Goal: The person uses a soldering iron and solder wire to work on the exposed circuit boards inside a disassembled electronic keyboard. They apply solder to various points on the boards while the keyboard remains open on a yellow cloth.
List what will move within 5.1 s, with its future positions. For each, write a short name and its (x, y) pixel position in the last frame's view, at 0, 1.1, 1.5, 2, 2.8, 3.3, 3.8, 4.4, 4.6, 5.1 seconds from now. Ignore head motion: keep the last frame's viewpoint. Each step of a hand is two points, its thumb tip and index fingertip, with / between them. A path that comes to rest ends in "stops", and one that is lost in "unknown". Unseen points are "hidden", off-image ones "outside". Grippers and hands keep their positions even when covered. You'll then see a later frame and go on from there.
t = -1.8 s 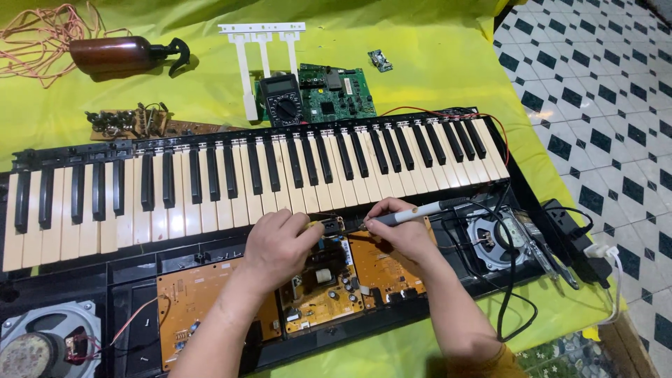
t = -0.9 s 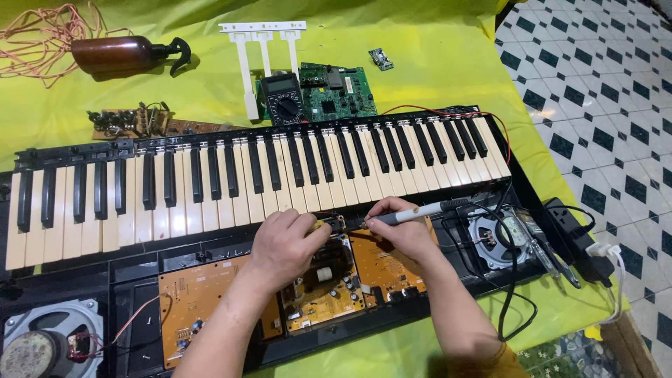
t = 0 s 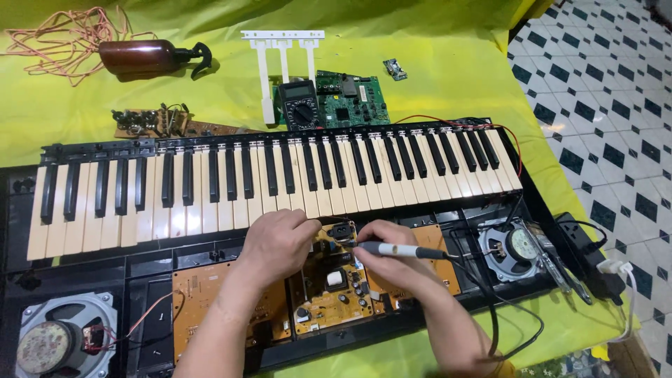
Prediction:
white and grey soldering iron: (388, 249) (392, 248) (377, 252) (375, 251) (372, 251) (370, 253) (367, 253) (370, 253) (374, 245) (361, 201)
yellow solder wire spool: hidden hidden hidden (290, 224) (286, 223) (278, 222) (279, 223) (276, 225) (277, 227) (259, 228)
left hand: (307, 227)/(312, 231) (298, 219)/(300, 226) (284, 219)/(290, 226) (280, 223)/(288, 225) (278, 222)/(287, 219) (270, 221)/(279, 217) (273, 222)/(279, 218) (275, 227)/(279, 221) (279, 228)/(281, 223) (261, 228)/(263, 224)
right hand: (355, 250)/(356, 244) (355, 250)/(354, 240) (344, 252)/(340, 238) (343, 250)/(339, 236) (341, 250)/(338, 235) (339, 254)/(335, 240) (338, 251)/(334, 236) (339, 253)/(334, 238) (342, 248)/(339, 234) (326, 210)/(331, 209)

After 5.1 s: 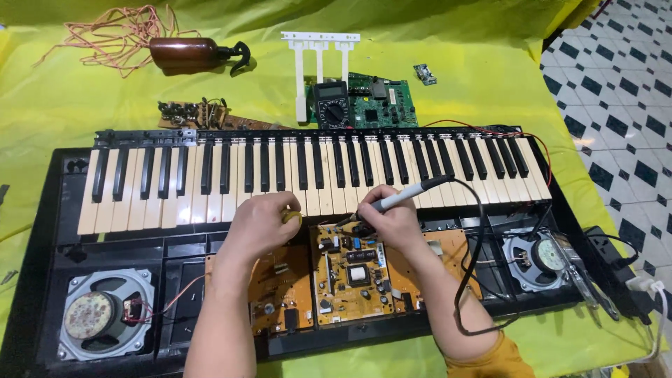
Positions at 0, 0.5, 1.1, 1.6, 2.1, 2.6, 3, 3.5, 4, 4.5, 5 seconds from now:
white and grey soldering iron: (392, 201) (386, 203) (387, 203) (392, 206) (390, 206) (384, 222) (399, 265) (401, 290) (397, 298) (397, 297) (429, 275)
yellow solder wire spool: (292, 219) (293, 225) (293, 222) (307, 227) (308, 225) hidden hidden hidden hidden hidden (326, 293)
left hand: (295, 220)/(296, 216) (294, 222)/(297, 218) (292, 219)/(297, 215) (310, 228)/(311, 224) (310, 226)/(312, 222) (311, 251)/(318, 251) (341, 280)/(337, 288) (337, 279)/(339, 284) (347, 280)/(345, 286) (346, 278)/(345, 287) (334, 288)/(331, 283)
right hand: (357, 206)/(361, 206) (352, 215)/(354, 214) (353, 211)/(356, 209) (361, 215)/(363, 215) (359, 218)/(361, 217) (355, 230)/(358, 231) (365, 264)/(368, 254) (366, 279)/(369, 268) (363, 281)/(366, 272) (363, 280)/(366, 271) (390, 264)/(394, 260)

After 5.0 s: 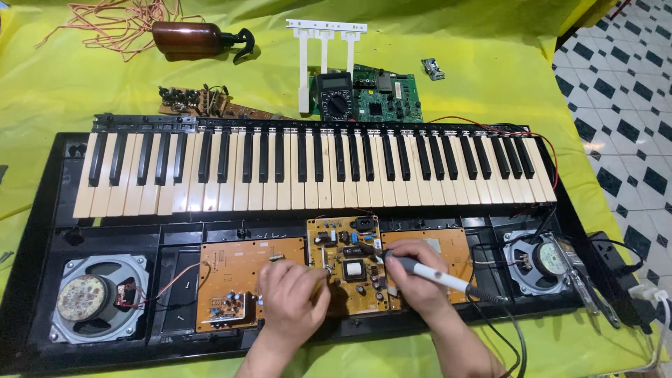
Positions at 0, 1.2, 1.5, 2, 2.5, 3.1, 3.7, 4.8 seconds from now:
white and grey soldering iron: (425, 272) (361, 202) (338, 189) (324, 214) (369, 180) (360, 177) (360, 175) (372, 183)
yellow solder wire spool: (318, 286) hidden hidden hidden hidden (343, 270) (344, 267) (293, 272)
left hand: (327, 280)/(324, 275) (321, 267)/(318, 260) (324, 265)/(322, 256) (320, 267)/(321, 259) (326, 274)/(323, 264) (354, 271)/(357, 273) (357, 269)/(357, 271) (302, 267)/(300, 257)
right hand: (386, 259)/(390, 255) (336, 216)/(342, 199) (328, 209)/(324, 198) (339, 232)/(333, 236) (344, 198)/(356, 211) (344, 200)/(348, 204) (343, 201)/(348, 203) (339, 198)/(346, 203)

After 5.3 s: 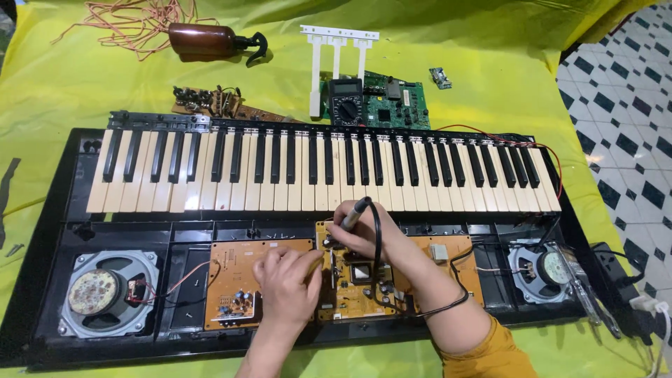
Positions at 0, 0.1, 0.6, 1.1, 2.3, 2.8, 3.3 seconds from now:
white and grey soldering iron: (351, 219) (353, 219) (373, 191) (378, 183) stops
yellow solder wire spool: (313, 269) (313, 269) (300, 255) (293, 220) (298, 220) stops
left hand: (320, 264)/(320, 253) (321, 264)/(320, 252) (297, 255)/(301, 241) (291, 215)/(300, 210) (296, 215)/(307, 209) stops
right hand: (328, 228)/(335, 231) (330, 227)/(337, 230) (341, 203)/(348, 210) stops

